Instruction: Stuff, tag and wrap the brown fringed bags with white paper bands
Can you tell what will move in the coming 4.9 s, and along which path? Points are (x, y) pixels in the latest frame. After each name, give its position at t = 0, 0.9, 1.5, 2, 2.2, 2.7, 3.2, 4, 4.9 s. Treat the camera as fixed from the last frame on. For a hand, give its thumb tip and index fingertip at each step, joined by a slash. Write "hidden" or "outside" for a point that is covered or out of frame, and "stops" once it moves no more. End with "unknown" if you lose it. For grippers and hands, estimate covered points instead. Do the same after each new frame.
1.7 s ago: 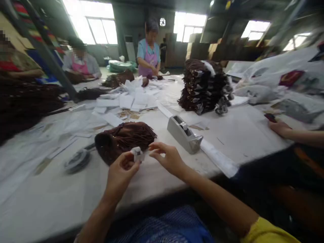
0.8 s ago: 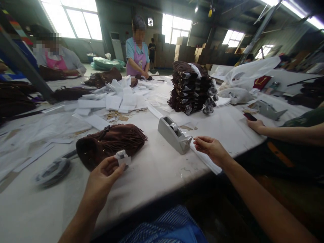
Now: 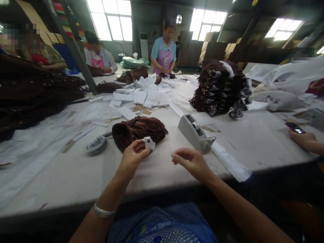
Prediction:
coiled strap wrapped in white paper: (149, 144) (146, 147) (143, 147) (146, 148) (145, 146) (145, 147) (146, 146) (145, 148) (144, 156)
piece of clear tape: (172, 157) (150, 144) hidden hidden hidden hidden hidden hidden hidden
left hand: (152, 147)/(148, 141) (148, 151)/(147, 143) (146, 151)/(145, 143) (150, 153)/(148, 143) (148, 150)/(145, 142) (149, 151)/(146, 142) (148, 152)/(145, 143) (147, 155)/(146, 149) (142, 162)/(146, 158)
right hand: (173, 157)/(173, 158) (153, 148)/(148, 149) (151, 145)/(147, 147) (153, 146)/(149, 140) (154, 144)/(150, 142) (150, 150)/(150, 145) (151, 148)/(150, 145) (151, 154)/(151, 151) (151, 155)/(147, 152)

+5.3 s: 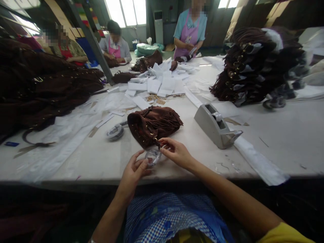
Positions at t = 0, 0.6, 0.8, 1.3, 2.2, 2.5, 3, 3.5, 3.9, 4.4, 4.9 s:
brown fringed bag: (154, 125) (154, 125) (150, 125) (150, 130) (147, 114) (154, 115) (151, 125) (158, 123) (163, 128) (162, 128) (155, 127)
coiled strap wrapped in white paper: (152, 157) (150, 160) (126, 136) stops
left hand: (149, 159)/(146, 152) (141, 158)/(140, 154) (136, 145)/(137, 141) (141, 125)/(143, 120) (137, 136)/(128, 128) (141, 122)/(141, 124) (141, 132)/(134, 130) (155, 138)/(148, 115) (156, 104)/(156, 105) (135, 137)/(135, 133) (136, 145)/(142, 139)
right hand: (161, 150)/(159, 142) (163, 146)/(162, 142) (170, 128)/(167, 122) (178, 144)/(173, 139) (168, 126)/(171, 113) (171, 120)/(174, 111) (168, 127)/(172, 119) (176, 140)/(175, 132) (180, 143)/(177, 133) (180, 141)/(181, 142) (180, 138)/(174, 138)

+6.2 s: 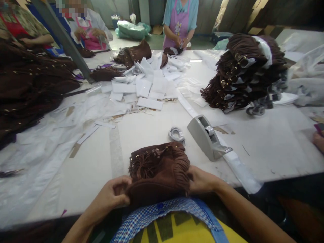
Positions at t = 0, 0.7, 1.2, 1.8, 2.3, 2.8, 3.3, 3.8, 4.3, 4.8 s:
brown fringed bag: (158, 173) (155, 163) (161, 169) (158, 162) (158, 157) (157, 164) (155, 159) (156, 157) (156, 157) (159, 156)
left hand: (131, 200)/(131, 189) (132, 186)/(129, 185) (136, 191)/(136, 185) (123, 177)/(122, 172) (134, 170)/(136, 170) (133, 174)/(134, 171) (153, 179)/(159, 177) (152, 186)/(163, 176) (155, 185)/(160, 168) (155, 171)/(160, 156)
right hand: (184, 197)/(182, 189) (181, 168)/(181, 168) (185, 176)/(185, 172) (183, 170)/(183, 165) (182, 167)/(179, 162) (174, 173)/(167, 167) (172, 172)/(165, 173) (181, 172)/(179, 162) (179, 169)/(180, 165) (180, 170)/(178, 163)

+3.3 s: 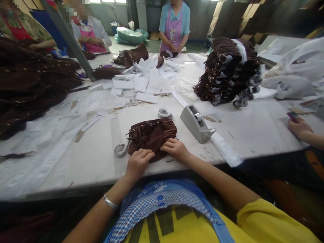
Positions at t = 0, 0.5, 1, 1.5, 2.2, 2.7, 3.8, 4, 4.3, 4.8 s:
brown fringed bag: (151, 138) (152, 138) (152, 138) (154, 136) (155, 138) (154, 139) (153, 141) (153, 141) (154, 140) (157, 143)
left hand: (150, 155)/(154, 154) (149, 161)/(158, 153) (152, 160)/(156, 146) (151, 149)/(155, 137) (156, 139)/(155, 135) (150, 146)/(154, 135) (155, 162)/(164, 153) (154, 162)/(164, 152) (150, 160)/(160, 150) (152, 164)/(162, 150)
right hand: (165, 149)/(160, 150) (174, 150)/(172, 141) (172, 148)/(173, 145) (172, 148)/(171, 141) (166, 145)/(172, 141) (172, 146)/(173, 145) (173, 147)/(175, 151) (171, 145)/(168, 147) (175, 144)/(174, 143) unknown

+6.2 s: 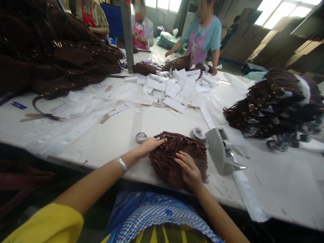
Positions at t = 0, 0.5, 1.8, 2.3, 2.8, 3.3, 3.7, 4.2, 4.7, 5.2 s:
brown fringed bag: (178, 159) (178, 154) (176, 157) (177, 163) (178, 160) (175, 161) (176, 166) (175, 164) (176, 163) (179, 163)
right hand: (183, 166)/(175, 160) (181, 167)/(171, 164) (181, 165)/(173, 161) (193, 191)/(186, 185) (218, 190)/(213, 182) (200, 163)/(197, 161) (196, 168)/(197, 157) (197, 165)/(192, 160) (195, 165)/(197, 153) (208, 168)/(211, 163)

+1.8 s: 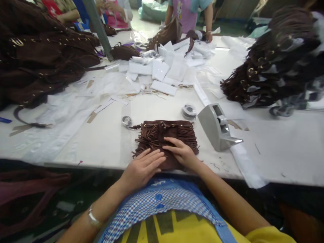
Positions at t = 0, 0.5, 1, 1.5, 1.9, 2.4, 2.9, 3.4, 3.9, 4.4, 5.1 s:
brown fringed bag: (167, 143) (167, 149) (169, 145) (167, 147) (166, 152) (165, 151) (167, 149) (170, 149) (170, 145) (167, 142) (167, 142)
left hand: (153, 166)/(160, 155) (152, 173)/(164, 166) (157, 161)/(158, 152) (160, 146)/(156, 142) (162, 145)/(157, 144) (139, 155)/(138, 147) (147, 157)/(145, 146) (150, 156)/(147, 147) (153, 158)/(151, 150) (153, 156)/(151, 148) (145, 150)/(143, 143)
right hand: (173, 150)/(164, 148) (185, 173)/(176, 170) (212, 168)/(207, 161) (193, 145)/(190, 143) (186, 151)/(184, 141) (189, 147)/(183, 143) (187, 148)/(188, 135) (200, 148)/(204, 143) (189, 142)/(198, 139) (198, 139)/(193, 135) (199, 146)/(200, 145)

